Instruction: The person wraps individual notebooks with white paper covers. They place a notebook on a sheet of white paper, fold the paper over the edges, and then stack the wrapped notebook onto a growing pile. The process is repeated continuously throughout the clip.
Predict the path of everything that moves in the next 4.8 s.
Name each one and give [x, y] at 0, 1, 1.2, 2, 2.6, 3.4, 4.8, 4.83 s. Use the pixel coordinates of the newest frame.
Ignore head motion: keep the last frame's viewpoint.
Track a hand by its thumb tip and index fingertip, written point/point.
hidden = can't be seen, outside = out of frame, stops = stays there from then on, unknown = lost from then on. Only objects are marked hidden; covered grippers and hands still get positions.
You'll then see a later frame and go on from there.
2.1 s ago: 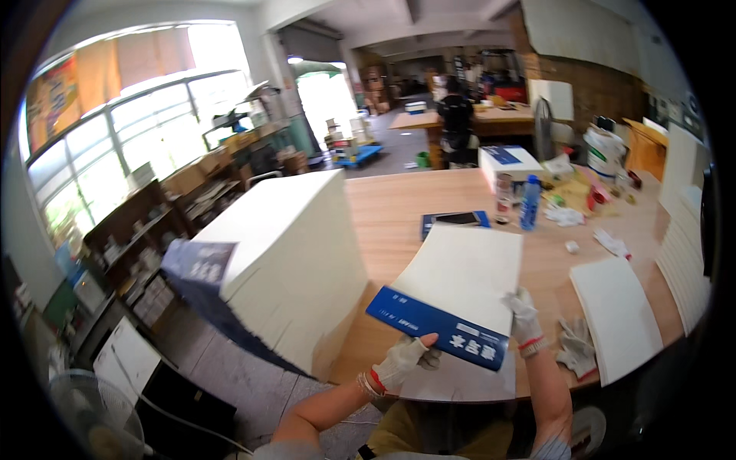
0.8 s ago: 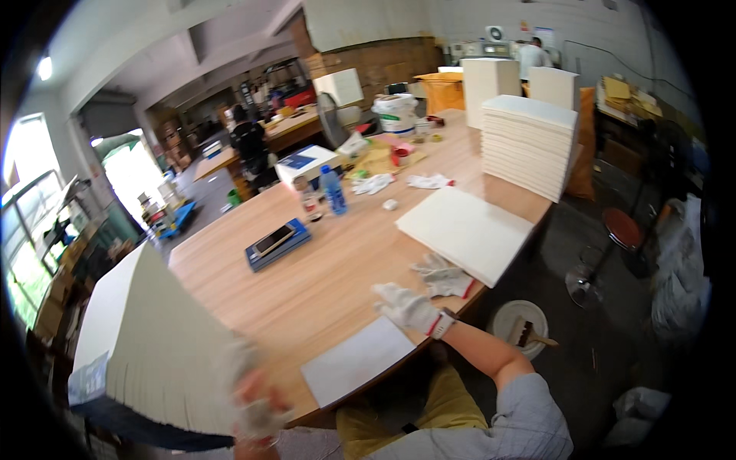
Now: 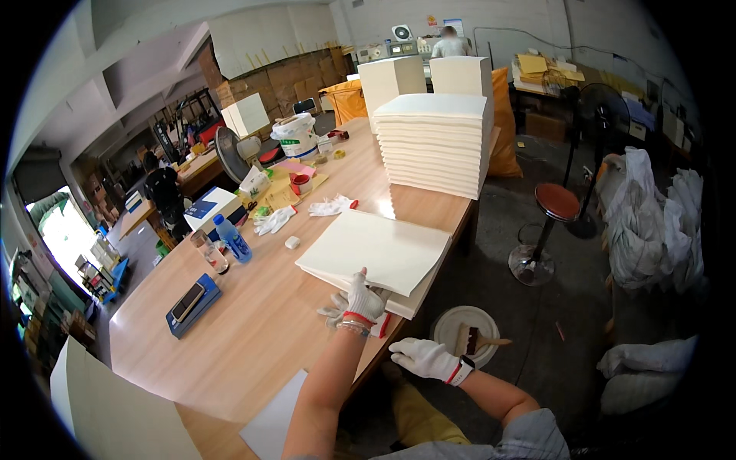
white notebook block: [375, 250] [249, 371] [248, 372] [246, 373] [236, 372] [240, 362] [245, 360] [247, 361]
blue and white cover strip: [274, 423] [274, 423] [274, 423] [292, 425] [290, 419] [269, 402] [273, 396] [270, 396]
left hand: [362, 270]/[373, 274] [231, 405]/[232, 403] [233, 408]/[230, 407] [273, 454]/[250, 441] [290, 451]/[260, 418] [251, 421]/[236, 384] [284, 427]/[278, 409] [279, 427]/[282, 413]
right hand: [395, 358]/[393, 348] [292, 355]/[297, 354] [292, 356]/[296, 354] [292, 359]/[300, 356] [294, 380]/[297, 376] [295, 371]/[299, 357] [290, 351]/[299, 342] [285, 349]/[294, 345]

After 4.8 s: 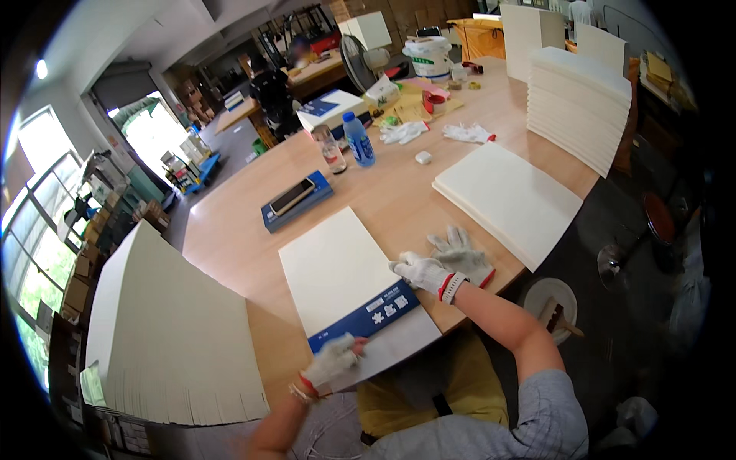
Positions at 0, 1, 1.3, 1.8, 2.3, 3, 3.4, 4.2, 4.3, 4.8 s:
white notebook block: [344, 274] [132, 304] [110, 320] [105, 302] stops
white notebook block: [511, 200] [511, 200] [511, 200] [511, 200] [511, 200] [502, 179] [386, 267] [342, 286] stops
blue and white cover strip: [365, 317] [127, 397] [98, 391] [86, 387] hidden hidden hidden hidden hidden hidden
left hand: [357, 351]/[364, 337] [140, 398]/[100, 382] [89, 392]/[80, 400] [94, 405]/[79, 401] [479, 229]/[494, 238] [490, 196]/[493, 198] [336, 289]/[344, 278] [328, 371]/[312, 357] [333, 374]/[316, 358] [332, 377]/[315, 359]
right hand: [391, 268]/[398, 267] [192, 245]/[188, 239] [107, 287]/[128, 290] [245, 308]/[245, 306] [501, 285]/[504, 267] [504, 285]/[504, 263] [445, 234]/[433, 244] [391, 273]/[395, 268] stops

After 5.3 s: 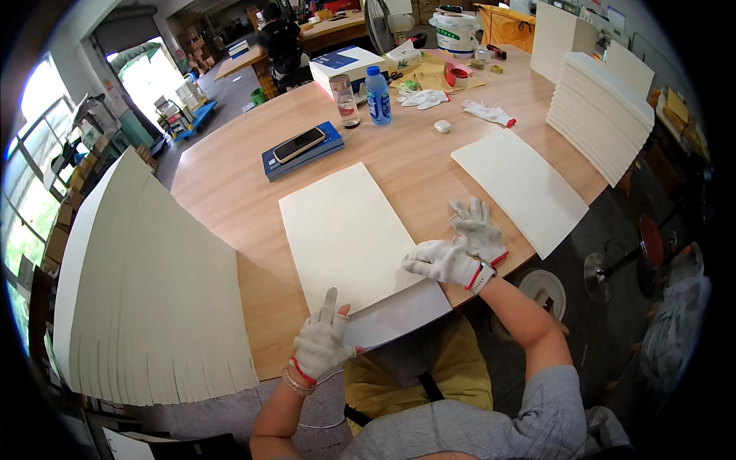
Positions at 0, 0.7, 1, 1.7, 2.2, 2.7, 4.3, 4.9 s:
white notebook block: [345, 239] [351, 229] [349, 232] [353, 228] [353, 231] [348, 239] [62, 259] [75, 231]
blue and white cover strip: [397, 316] [374, 289] [373, 290] [370, 290] [368, 287] [369, 286] [45, 359] hidden
loose white glove with red cuff: [478, 232] [478, 232] [478, 232] [426, 273] [409, 297] [483, 227] stops
left hand: [358, 349]/[347, 308] [325, 307]/[313, 297] [331, 298]/[380, 264] [335, 298]/[390, 275] [338, 297]/[392, 275] [348, 305]/[366, 312] [67, 334]/[61, 327] [497, 221]/[501, 219]
right hand: [407, 267]/[407, 262] [400, 266]/[413, 262] [401, 260]/[412, 254] [423, 278]/[411, 272] [407, 302]/[392, 289] [397, 215]/[398, 234] [111, 208]/[133, 217] [508, 262]/[509, 259]

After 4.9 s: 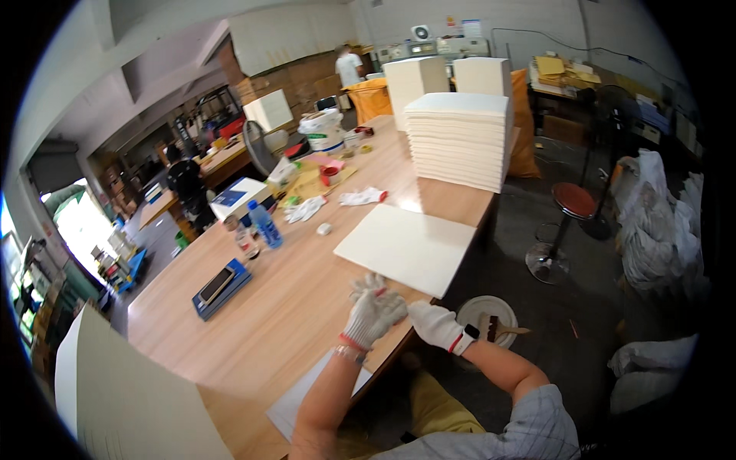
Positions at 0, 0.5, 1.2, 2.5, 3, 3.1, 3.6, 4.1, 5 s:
white notebook block: [407, 247] [409, 245] [395, 233] [280, 352] [279, 352] [274, 353] [273, 349] [273, 345] [277, 342]
blue and white cover strip: [301, 402] [301, 402] [301, 402] [337, 403] [332, 403] [328, 401] [335, 394] [307, 386] [319, 377]
loose white glove with red cuff: [370, 293] [370, 293] [370, 293] [370, 293] [370, 293] [370, 293] [370, 293] [370, 293] [276, 423]
left hand: [378, 291]/[385, 287] [395, 269]/[403, 270] [353, 256]/[364, 256] [296, 433]/[276, 420] [297, 433]/[272, 418] [303, 431]/[274, 410] [304, 427]/[294, 402] [283, 407]/[273, 406] [286, 395]/[324, 365]
right hand: [412, 316]/[412, 313] [423, 315]/[423, 307] [426, 293]/[424, 286] [322, 336]/[327, 332] [320, 338]/[329, 333] [318, 347]/[325, 344] [331, 354]/[333, 355] [328, 361]/[336, 350] [283, 437]/[280, 432]

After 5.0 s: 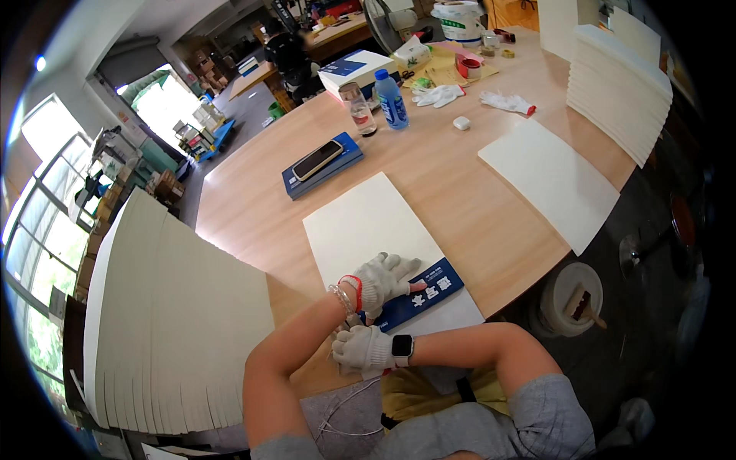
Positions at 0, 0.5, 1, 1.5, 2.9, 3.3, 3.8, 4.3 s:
white notebook block: [376, 245] [374, 250] [372, 248] [242, 240] [93, 277] stops
white notebook block: [551, 181] [551, 181] [551, 181] [551, 181] [551, 181] [551, 181] [551, 181] [545, 165]
blue and white cover strip: [412, 299] [400, 302] [393, 286] [257, 336] hidden hidden hidden hidden
blue and white cover strip: [443, 319] [443, 319] [443, 319] [443, 319] [417, 346] [436, 343] [524, 362] [524, 362]
loose white glove with red cuff: [348, 348] [511, 227] [510, 238] stops
left hand: [369, 312]/[423, 287] [373, 312]/[405, 287] [375, 303]/[380, 320] [261, 376]/[225, 346] [401, 299]/[402, 280] [390, 304]/[388, 287] [429, 270]/[432, 253] [535, 183]/[541, 189]
right hand: [347, 360]/[345, 354] [463, 243]/[464, 230] [402, 207]/[404, 221] [339, 202]/[328, 192] [420, 381]/[418, 367] [421, 380]/[417, 366] [592, 256]/[581, 248] [610, 209]/[583, 207]

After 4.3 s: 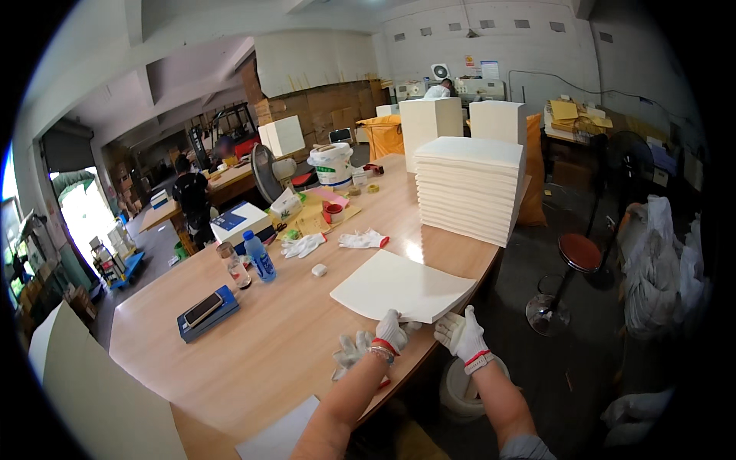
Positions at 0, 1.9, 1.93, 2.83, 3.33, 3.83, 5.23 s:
white notebook block: [401, 287] [255, 388] [256, 388] [253, 388] [251, 387] stops
blue and white cover strip: [276, 435] [295, 446] [296, 446] [305, 444] [313, 439] [306, 441] [275, 428]
loose white glove with red cuff: [353, 354] [353, 354] [353, 354] [353, 354] [353, 354] [353, 354] [290, 435]
left hand: [392, 306]/[400, 309] outside/[243, 453] outside/[243, 453] outside/[249, 444] outside/[271, 437] outside/[260, 443] [257, 433]/[298, 411]
right hand: [472, 302]/[444, 310] [305, 381]/[313, 379] [305, 382]/[313, 379] [298, 383]/[306, 382] [302, 402]/[307, 399] [301, 394]/[307, 398] [297, 436]/[288, 430]

